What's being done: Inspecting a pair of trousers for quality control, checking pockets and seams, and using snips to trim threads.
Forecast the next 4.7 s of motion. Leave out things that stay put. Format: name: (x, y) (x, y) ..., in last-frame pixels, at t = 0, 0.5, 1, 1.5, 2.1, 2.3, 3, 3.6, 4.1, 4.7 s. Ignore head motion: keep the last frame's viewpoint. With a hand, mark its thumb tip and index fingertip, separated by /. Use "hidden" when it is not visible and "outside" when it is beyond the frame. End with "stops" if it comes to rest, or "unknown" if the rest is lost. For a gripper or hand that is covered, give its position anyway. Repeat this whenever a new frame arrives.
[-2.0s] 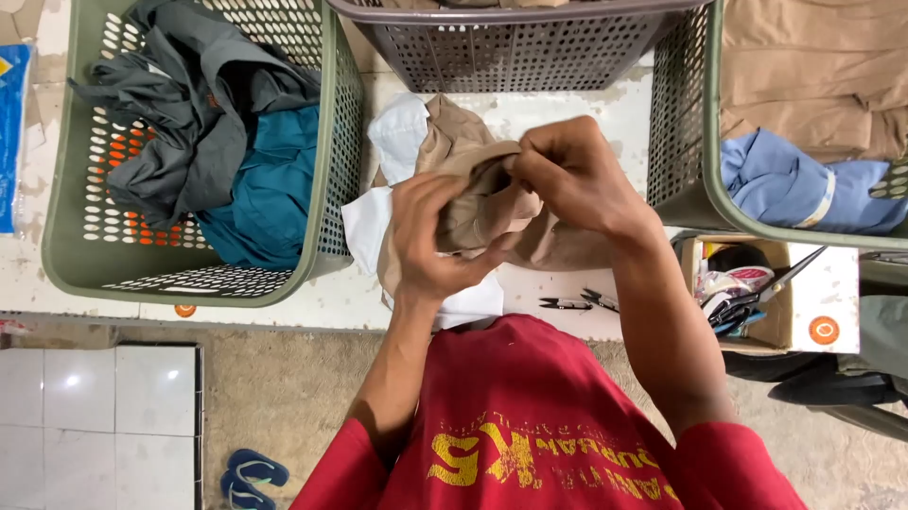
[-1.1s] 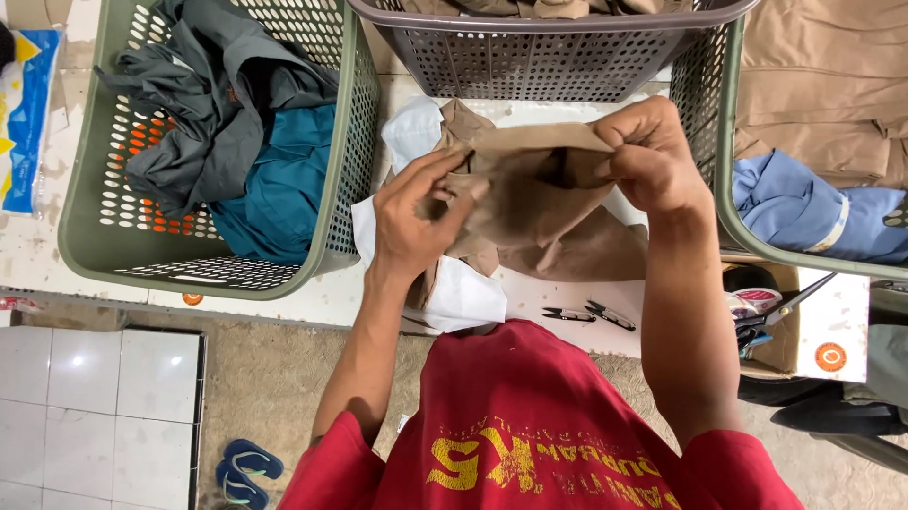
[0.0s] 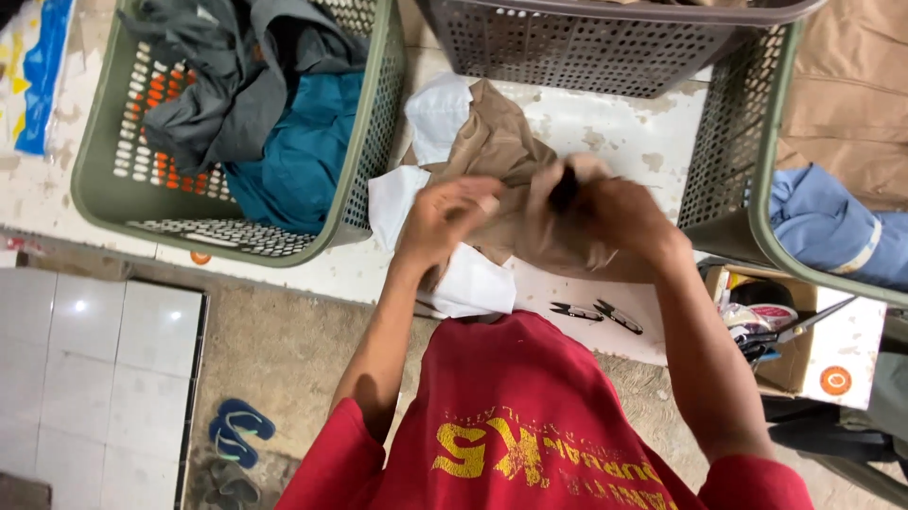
tan trousers with white pockets: (504, 205) (498, 206) (508, 188) (524, 175) (515, 204) (517, 195) (504, 201) (515, 177) (510, 156) (544, 171)
left hand: (487, 215)/(485, 208) (408, 236)/(405, 242) (516, 224)/(515, 222) (475, 223)/(446, 189) (477, 245)/(478, 242) (486, 256)/(484, 255) (467, 199)/(475, 185) (460, 120)/(460, 113) (415, 107)/(381, 4) (468, 202)/(473, 184)
right hand: (600, 214)/(603, 206) (627, 209)/(636, 203) (495, 185)/(518, 197) (620, 136)/(614, 150) (640, 221)/(715, 212) (560, 227)/(582, 175) (637, 247)/(629, 250) (564, 264)/(578, 211) (642, 135)/(644, 150) (688, 96)/(684, 129)

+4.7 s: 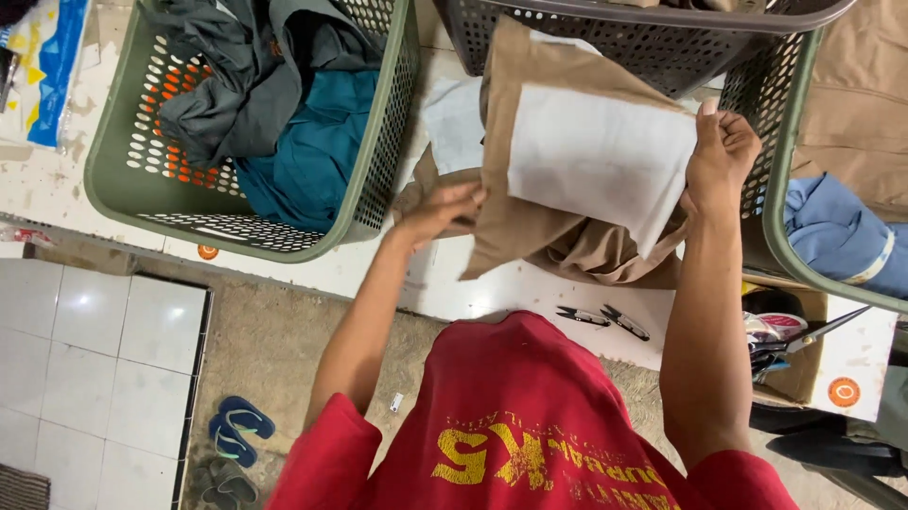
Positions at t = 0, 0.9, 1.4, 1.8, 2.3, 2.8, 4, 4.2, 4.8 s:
tan trousers with white pockets: (560, 170) (553, 174) (533, 193) (507, 232) (521, 240) (518, 194) (517, 215) (515, 216) (521, 192)
left hand: (483, 198)/(487, 181) (496, 182)/(495, 175) (515, 203)/(514, 206) (522, 212)/(521, 196) (524, 229)/(533, 177) (442, 98)/(440, 63) (432, 175)/(443, 168) (439, 173)/(448, 165) (414, 115)/(430, 117)
right hand: (710, 99)/(705, 132) (691, 159)/(693, 175) (595, 178)/(605, 166) (540, 215)/(533, 196) (532, 222)/(529, 158) (507, 205)/(525, 197) (487, 177)/(489, 150) (488, 170)/(490, 160) (609, 301)/(604, 309)

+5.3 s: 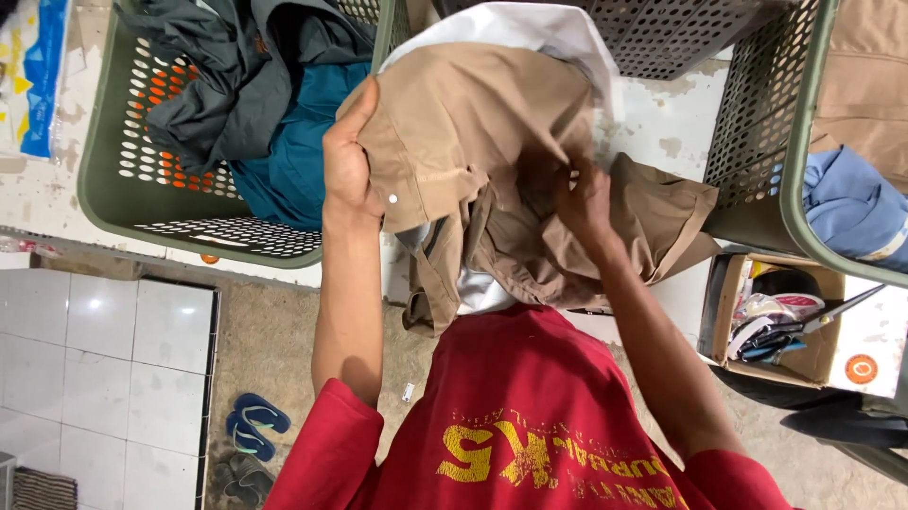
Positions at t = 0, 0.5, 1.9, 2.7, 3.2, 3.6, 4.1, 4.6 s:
tan trousers with white pockets: (504, 163) (488, 131) (545, 209) (534, 200) (521, 191) (519, 200) (512, 214) (538, 229)
left hand: (373, 83)/(405, 72) (224, 64)/(262, 42) (526, 169)/(501, 60) (441, 59)/(449, 106) (306, 114)/(367, 128) (310, 93)/(367, 125) (328, 200)/(391, 219) (480, 249)/(473, 198)
right hand: (566, 169)/(563, 167) (606, 65)/(623, 103) (545, 197)/(608, 211) (542, 293)/(535, 269) (480, 239)/(507, 207) (525, 262)/(548, 219) (526, 107)/(512, 137) (530, 171)/(517, 161)

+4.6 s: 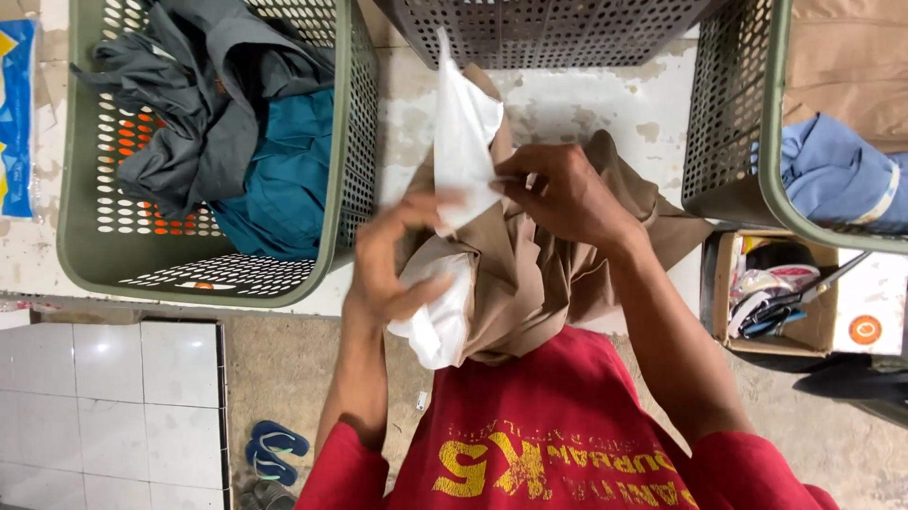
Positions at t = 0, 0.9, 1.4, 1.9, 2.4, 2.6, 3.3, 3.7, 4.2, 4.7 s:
tan trousers with white pockets: (518, 248) (549, 247) (532, 246) (516, 257) (503, 244) (510, 244) (504, 243) stops
black thread snips: hidden (657, 307) (646, 315) (690, 225) (571, 273) (573, 272) (566, 273) (581, 271) (580, 279) (568, 275)
left hand: (459, 281)/(447, 227) (497, 190)/(496, 201) (507, 208)/(514, 215) (506, 243)/(514, 237) (530, 283)/(533, 277) (535, 281)/(542, 274) (532, 284)/(538, 274) (530, 275)/(536, 262) (522, 258)/(522, 256) (522, 263)/(533, 254)
right hand: (504, 186)/(490, 179) (636, 318)/(652, 299) (637, 314)/(646, 317) (685, 232)/(687, 198) (574, 283)/(566, 261) (579, 284)/(564, 262) (568, 282)/(552, 265) (581, 290)/(569, 259) (588, 303)/(586, 263) (574, 291)/(577, 259)

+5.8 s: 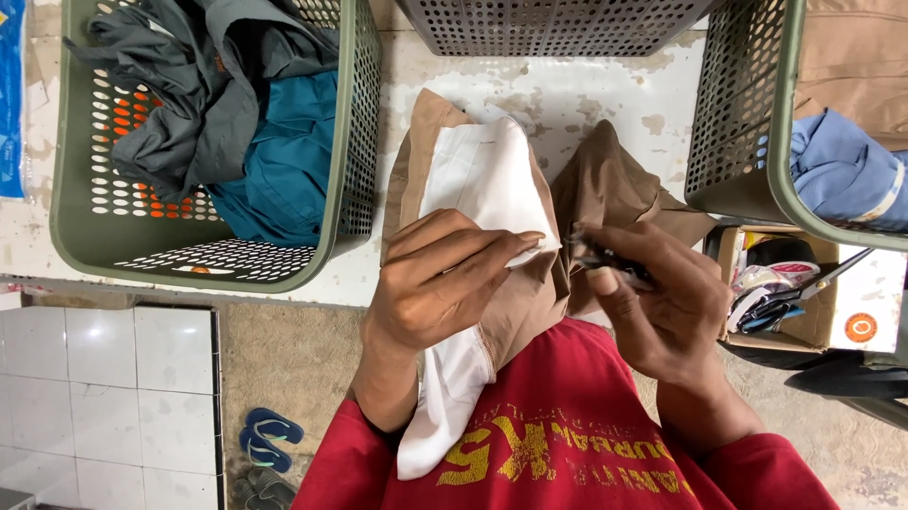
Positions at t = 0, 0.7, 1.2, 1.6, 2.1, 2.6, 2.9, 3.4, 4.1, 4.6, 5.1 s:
tan trousers with white pockets: (514, 227) (520, 231) (520, 228) (518, 228) (518, 228) (520, 230) (519, 229) (506, 244) (515, 234) (508, 180) (477, 149)
black thread snips: (603, 261) (571, 273) (571, 272) (570, 270) (570, 276) (572, 276) (572, 274) (610, 193) (617, 199) (650, 169) (695, 179)
left hand: (513, 247)/(530, 231) (539, 279)/(544, 264) (538, 277)/(551, 257) (538, 277)/(546, 259) (538, 281)/(542, 265) (545, 280)/(546, 267) (548, 281)/(546, 269) (366, 135)/(379, 126) (472, 166)/(461, 162) (451, 136)/(424, 112) (354, 34)/(254, 57)
right hand: (595, 274)/(591, 239) (581, 293)/(571, 255) (579, 289)/(570, 257) (583, 290)/(573, 252) (577, 290)/(572, 257) (582, 291)/(573, 259) (587, 290)/(578, 258) (567, 187)/(583, 190) (559, 194)/(566, 213) (585, 124)/(588, 154) (659, 158)/(650, 172)

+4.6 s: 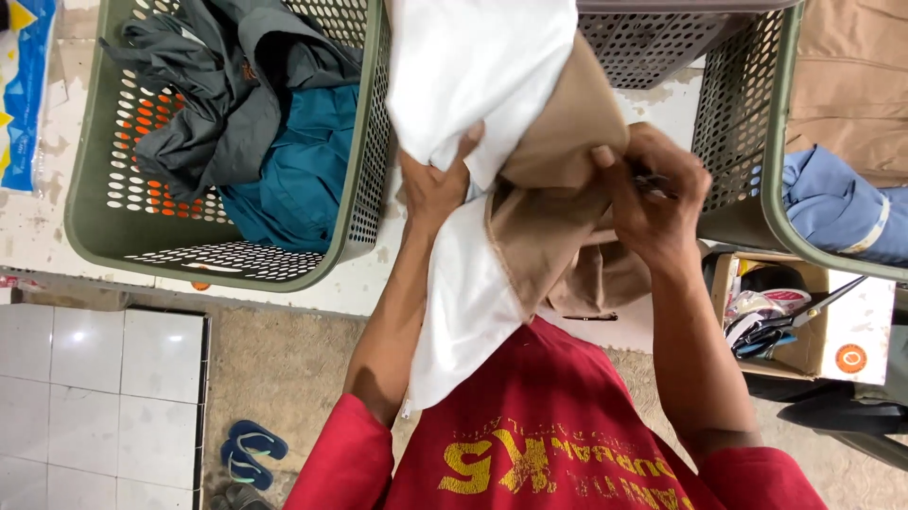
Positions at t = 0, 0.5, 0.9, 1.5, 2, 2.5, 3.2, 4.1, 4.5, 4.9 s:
tan trousers with white pockets: (518, 191) (489, 160) (528, 209) (519, 221) (513, 225) (516, 217) (523, 214) (521, 217) (521, 227) (525, 229)
black thread snips: (653, 184) (692, 201) (691, 237) (626, 162) (665, 162) (640, 184) (668, 187) (620, 244) (620, 242) (628, 248)
left hand: (464, 148)/(440, 126) (382, 48)/(290, 63) (511, 226)/(495, 212) (459, 260)/(505, 231) (460, 195)/(424, 217) (438, 165)/(422, 182) (525, 192)/(502, 144) (534, 215)/(488, 224) (547, 244)/(521, 183) (551, 246)/(528, 175)
right hand: (594, 140)/(595, 168) (659, 180)/(650, 194) (672, 211)/(660, 228) (576, 176)/(577, 181) (675, 147)/(616, 140) (621, 196)/(624, 179) (655, 203)/(634, 202) (587, 253)/(591, 234) (595, 254)/(597, 232) (604, 261)/(606, 238)

